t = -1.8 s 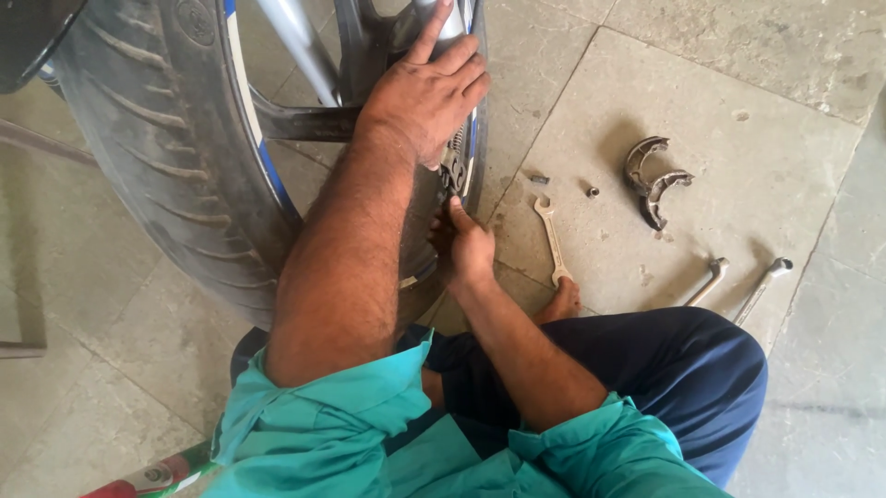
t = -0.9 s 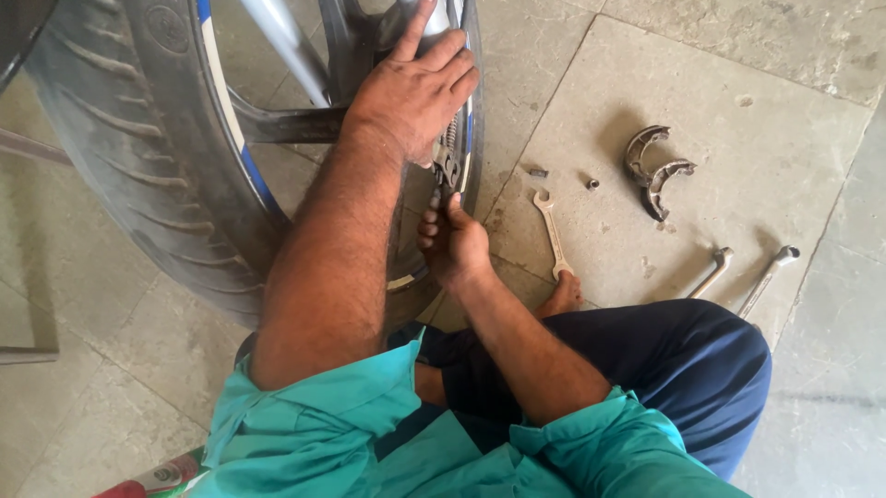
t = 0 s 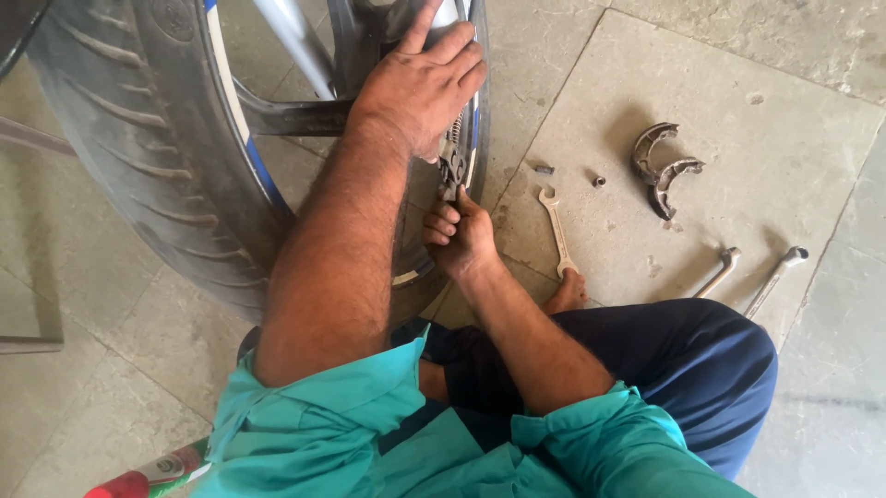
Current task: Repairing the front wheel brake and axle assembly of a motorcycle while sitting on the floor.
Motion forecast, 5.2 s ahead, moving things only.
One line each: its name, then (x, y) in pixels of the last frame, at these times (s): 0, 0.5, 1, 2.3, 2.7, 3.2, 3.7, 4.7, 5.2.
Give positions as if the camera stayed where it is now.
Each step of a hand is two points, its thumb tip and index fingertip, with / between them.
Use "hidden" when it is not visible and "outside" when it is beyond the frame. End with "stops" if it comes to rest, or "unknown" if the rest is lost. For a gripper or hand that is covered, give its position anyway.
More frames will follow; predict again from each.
right hand: (464, 183)/(446, 191) (459, 187)/(444, 193) (443, 186)/(444, 191) (464, 186)/(444, 197) (463, 184)/(450, 194) (463, 187)/(440, 196) (450, 189)/(445, 194) (461, 190)/(446, 198) (461, 180)/(442, 198)

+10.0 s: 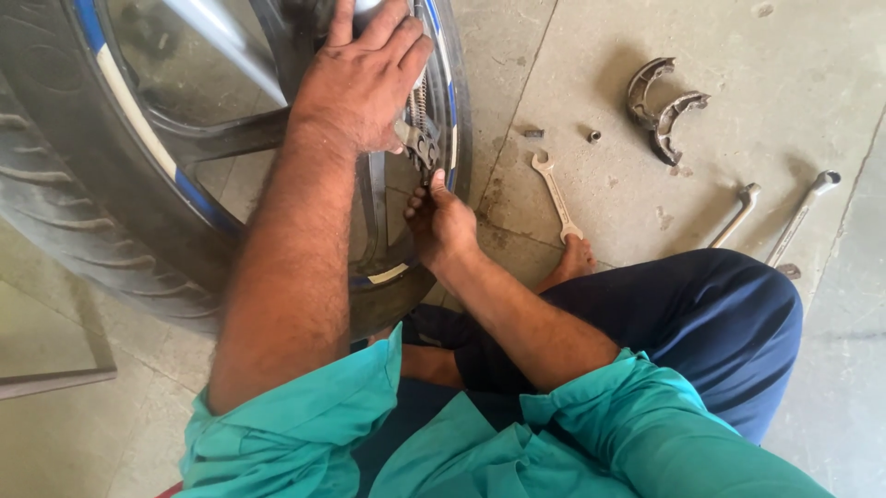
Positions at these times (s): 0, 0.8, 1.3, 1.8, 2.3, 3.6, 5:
left hand: (384, 149)/(417, 33) (383, 147)/(417, 34) (385, 149)/(420, 33) (385, 148)/(420, 35) (384, 149)/(419, 35) (386, 153)/(424, 39) (277, 150)/(269, 131)
right hand: (444, 168)/(428, 182) (447, 171)/(417, 188) (448, 171)/(416, 187) (448, 173)/(407, 187) (445, 170)/(423, 190) (447, 171)/(419, 186) (392, 196)/(375, 199)

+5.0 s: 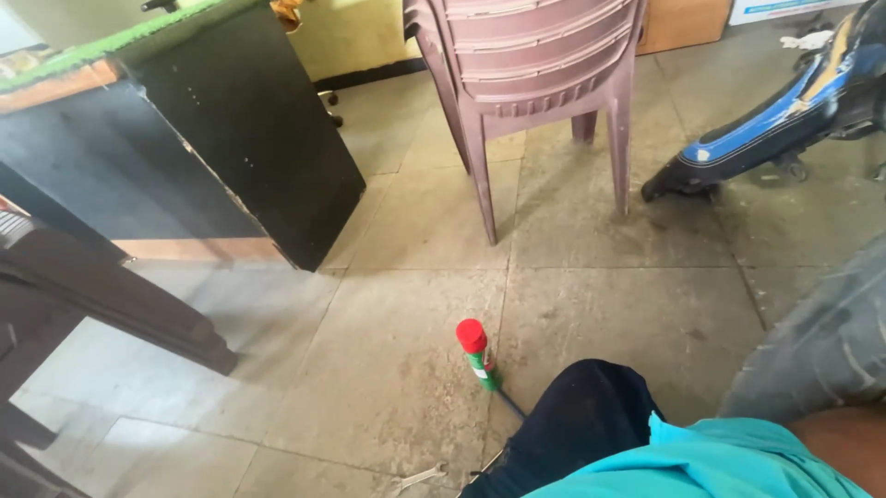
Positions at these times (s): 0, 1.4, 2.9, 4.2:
small metal brake adjuster nut: outside outside outside (790, 346)
right hand: (705, 308)/(689, 294) outside outside (783, 348)/(763, 342)

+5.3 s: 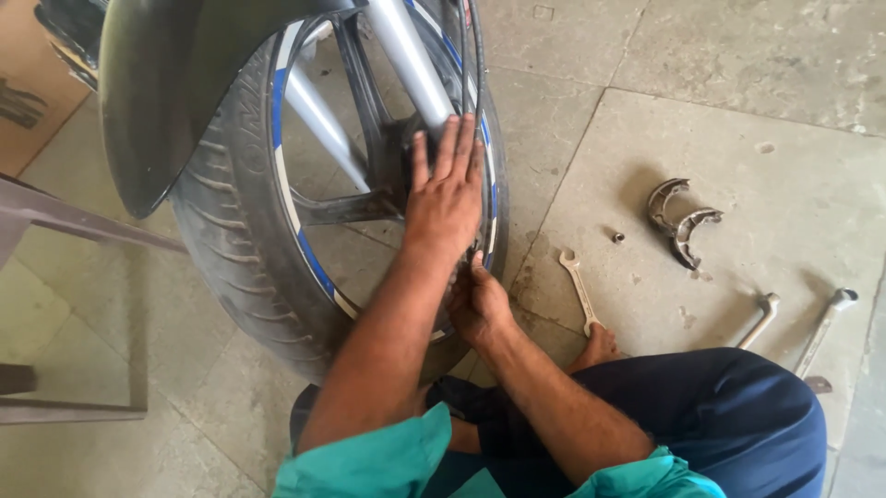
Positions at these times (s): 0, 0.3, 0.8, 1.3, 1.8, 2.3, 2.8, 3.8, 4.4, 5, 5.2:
small metal brake adjuster nut: (464, 265) (463, 264) (462, 254) (468, 257) (464, 252) stops
left hand: (446, 193)/(480, 140) (452, 262)/(424, 210) (263, 296)/(189, 270) (263, 303)/(226, 267) (262, 306)/(234, 265) (259, 308)/(230, 266) (265, 308)/(233, 265) stops
right hand: (480, 252)/(462, 258) (472, 259)/(450, 263) (475, 250)/(450, 263) (484, 253)/(453, 266) (468, 252)/(446, 264) (473, 244)/(454, 259) (483, 246)/(460, 262) (469, 243)/(450, 261) stops

